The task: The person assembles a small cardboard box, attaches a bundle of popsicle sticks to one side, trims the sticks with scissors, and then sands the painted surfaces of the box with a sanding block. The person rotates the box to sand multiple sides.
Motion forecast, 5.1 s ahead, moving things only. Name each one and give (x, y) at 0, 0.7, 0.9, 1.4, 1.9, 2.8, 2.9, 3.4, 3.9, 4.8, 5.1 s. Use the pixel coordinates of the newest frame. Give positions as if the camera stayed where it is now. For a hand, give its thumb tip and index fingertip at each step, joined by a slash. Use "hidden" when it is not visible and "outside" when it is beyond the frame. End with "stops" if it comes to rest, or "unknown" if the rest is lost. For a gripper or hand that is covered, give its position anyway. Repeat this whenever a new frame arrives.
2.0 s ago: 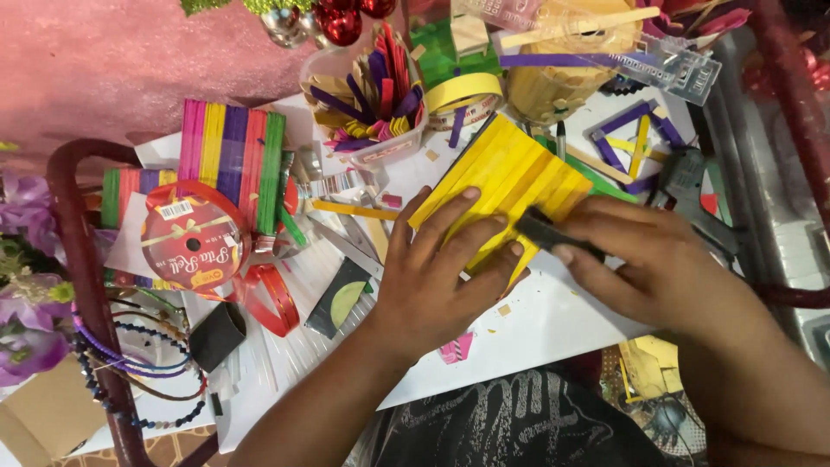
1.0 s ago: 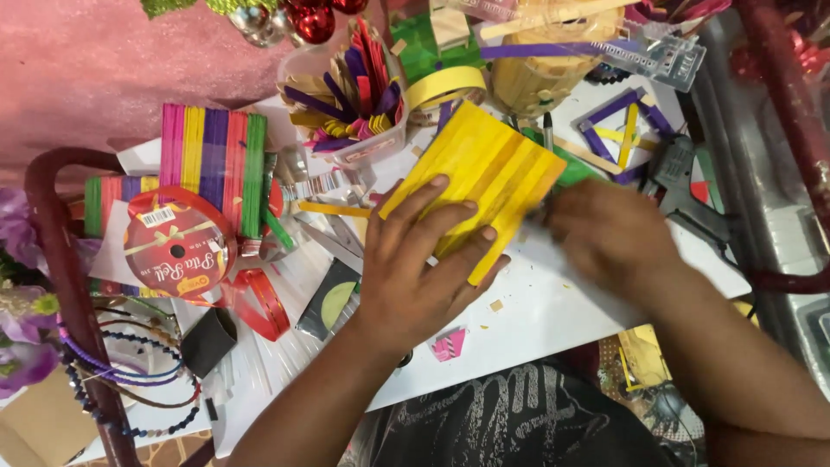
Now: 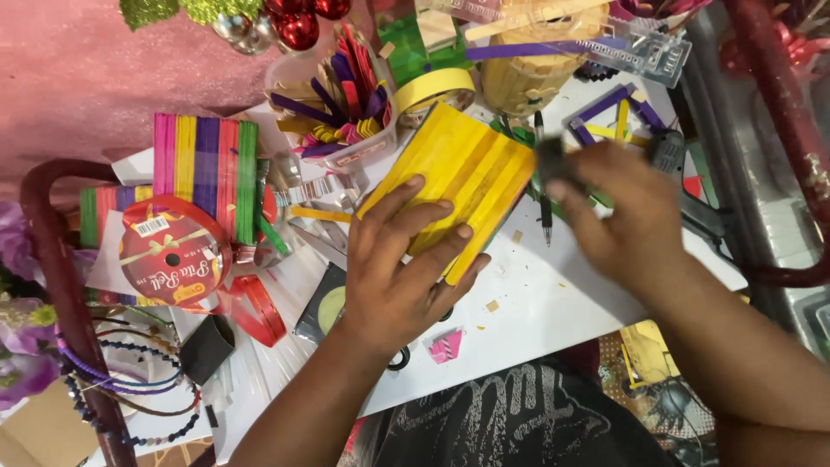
box covered in yellow popsicle sticks: (449, 191) (463, 187) (469, 190) (470, 184) (467, 189) (467, 193) (465, 193) (466, 194) (465, 192) (471, 192) (469, 200)
black folded sandpaper: (552, 165) (551, 193) (510, 262) (501, 270) (499, 233) (501, 135) (489, 191) (474, 180) (460, 141) (457, 97) (440, 165)
left hand: (484, 250)/(461, 231) (491, 264)/(465, 243) (478, 281)/(459, 251) (480, 273)/(456, 251) (464, 242)/(450, 257) (463, 243)/(452, 257) (463, 244)/(450, 258) (463, 245)/(454, 254) (462, 245)/(453, 247) (434, 239)/(432, 231) (401, 226)/(407, 224)
right hand: (546, 192)/(547, 178) (545, 223)/(539, 223) (517, 262)/(513, 255) (527, 270)/(516, 267) (527, 226)/(510, 234) (520, 169)/(520, 163) (505, 200)/(504, 191) (489, 189)/(484, 180) (478, 164)/(479, 154) (472, 117)/(471, 105) (466, 172)/(471, 169)

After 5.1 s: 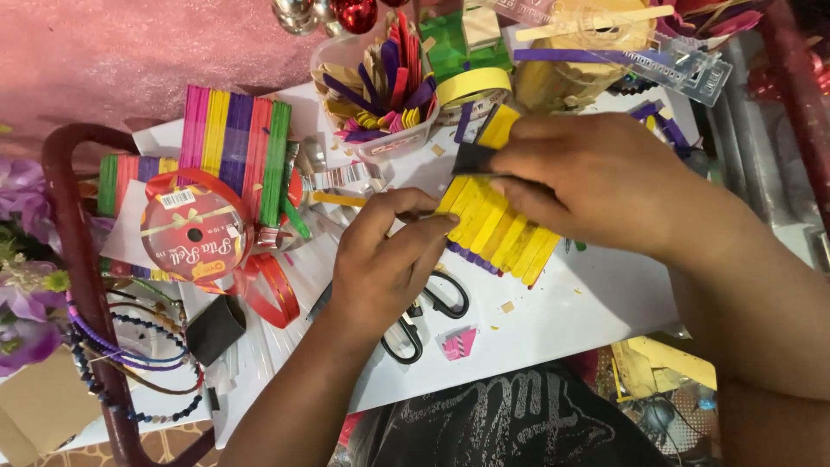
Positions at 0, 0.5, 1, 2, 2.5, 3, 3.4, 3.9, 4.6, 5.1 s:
box covered in yellow popsicle sticks: (512, 197) (515, 195) (515, 197) (515, 196) (515, 191) (516, 189) (514, 189) (509, 185) (506, 182) (496, 191)
black folded sandpaper: (480, 162) (483, 187) (494, 190) (500, 132) (464, 202) (464, 183) (465, 195) (478, 165) (469, 155) (501, 214)
left hand: (439, 219)/(449, 216) (450, 223)/(450, 220) (452, 222)/(450, 221) (434, 223)/(434, 204) (433, 217)/(431, 210) (432, 217)/(431, 208) (437, 220)/(432, 208) (435, 218)/(432, 186) (433, 216)/(428, 187) (476, 261)/(427, 186)
right hand: (507, 171)/(510, 169) (492, 193)/(523, 208) (499, 192)/(518, 208) (511, 153)/(534, 156) (490, 207)/(499, 215) (493, 193)/(508, 222) (484, 215)/(496, 220) (502, 192)/(515, 209) (480, 197)/(501, 211) (519, 219)/(508, 233)

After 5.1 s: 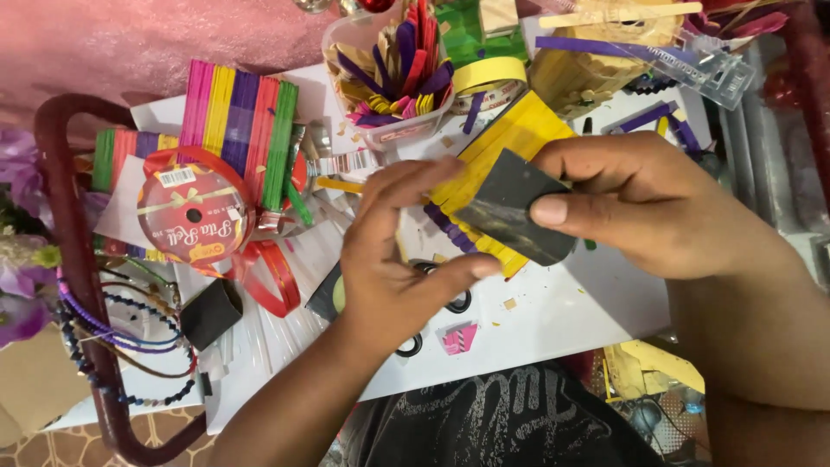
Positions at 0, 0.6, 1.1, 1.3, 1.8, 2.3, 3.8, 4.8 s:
box covered in yellow popsicle sticks: (512, 184) (512, 184) (513, 183) (512, 181) (514, 191) (521, 189) (519, 188) (527, 249)
black folded sandpaper: (519, 208) (557, 163) (529, 130) (514, 134) (487, 152) (475, 166) (528, 184) (586, 214)
left hand: (490, 255)/(444, 175) (462, 209)/(425, 153) (442, 191)/(450, 164) (462, 202)/(456, 168) (457, 210)/(457, 171) (452, 207)/(459, 181) (470, 221)/(469, 211) (465, 205)/(445, 147)
right hand: (538, 213)/(525, 228) (571, 190)/(543, 138) (551, 161)/(534, 125) (530, 149)/(513, 131) (511, 164)/(493, 138) (508, 163)/(485, 147) (541, 207)/(525, 175) (585, 237)/(582, 208)

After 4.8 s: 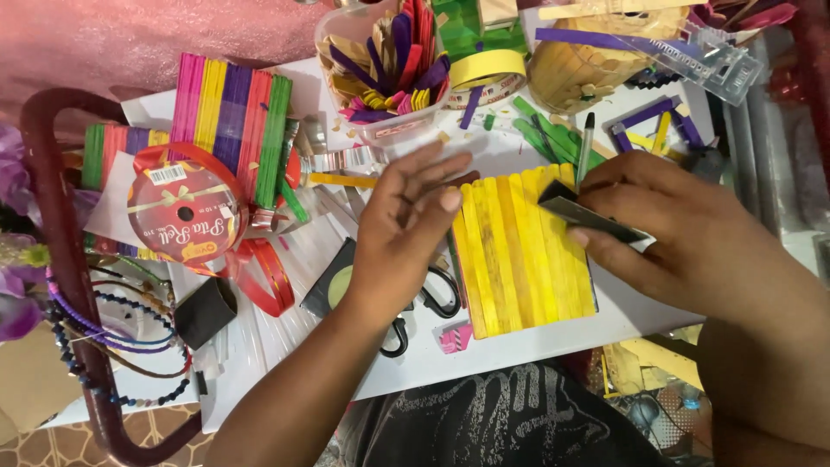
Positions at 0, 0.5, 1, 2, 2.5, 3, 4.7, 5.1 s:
box covered in yellow popsicle sticks: (523, 250) (529, 243) (516, 226) (497, 216) stops
black folded sandpaper: (584, 215) (593, 190) (605, 200) (563, 211) (577, 218) (584, 224) (529, 270) (536, 234)
left hand: (459, 206)/(439, 145) (485, 279)/(459, 166) (506, 322)/(541, 266) (518, 297)/(507, 234) (526, 290)/(509, 238) (522, 289)/(509, 235) (522, 291)/(485, 265) (519, 291)/(487, 260)
right hand: (582, 239)/(579, 208) (595, 221)/(582, 189) (592, 221)/(590, 190) (588, 242)/(546, 232) (619, 267)/(557, 233) (593, 245)/(570, 231) (649, 262)/(545, 182) (560, 241)/(527, 221)

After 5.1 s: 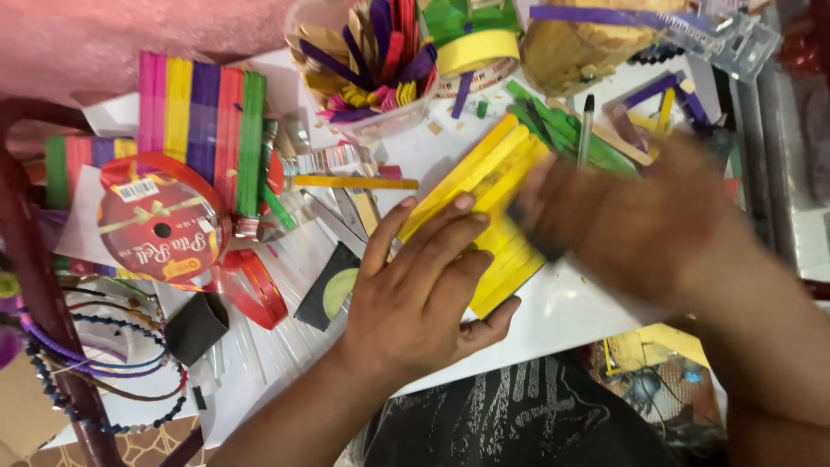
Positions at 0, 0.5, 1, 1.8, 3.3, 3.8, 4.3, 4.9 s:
black folded sandpaper: (534, 227) (529, 239) (519, 229) (492, 124) (460, 185) (528, 200) (551, 180) (540, 281)
left hand: (519, 294)/(483, 261) (521, 292)/(466, 282) (520, 295)/(464, 284) (519, 297)/(464, 283) (519, 298)/(463, 282) (522, 298)/(466, 281) stops
right hand: (559, 233)/(524, 214) (632, 167)/(533, 161) (564, 218)/(507, 188) (528, 151)/(481, 132) (504, 183)/(463, 166) (558, 213)/(522, 186) (600, 220)/(531, 190) (571, 272)/(552, 257)

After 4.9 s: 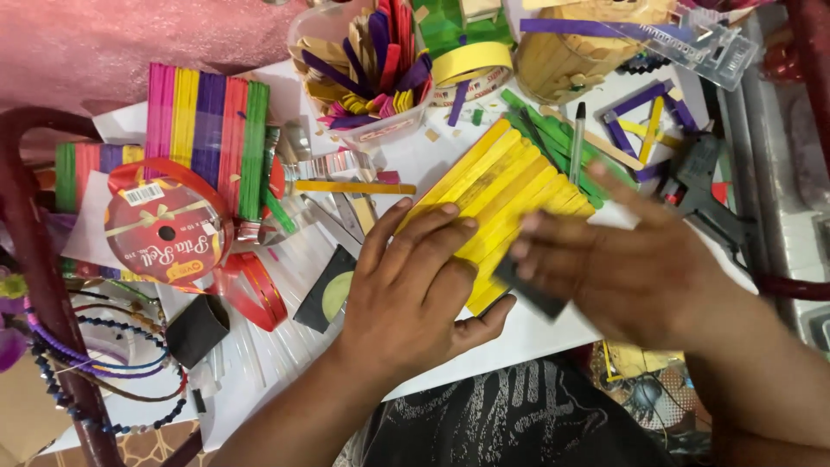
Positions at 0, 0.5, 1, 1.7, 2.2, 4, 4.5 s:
box covered in yellow popsicle sticks: (493, 213) (490, 213) (490, 213) (487, 214) (488, 212) (500, 194) (495, 218)
black folded sandpaper: (532, 282) (562, 245) (535, 213) (533, 209) (542, 221) (533, 176) (498, 257)
left hand: (516, 296)/(462, 280) (515, 294)/(459, 280) (515, 292)/(460, 278) (513, 294)/(459, 280) (515, 295)/(461, 278) (477, 298)/(431, 170) (476, 314)/(436, 180)
right hand: (562, 273)/(543, 258) (595, 229)/(565, 212) (576, 213)/(546, 171) (599, 201)/(558, 199) (579, 209)/(532, 212) (609, 151)/(507, 161) (545, 279)/(498, 252)

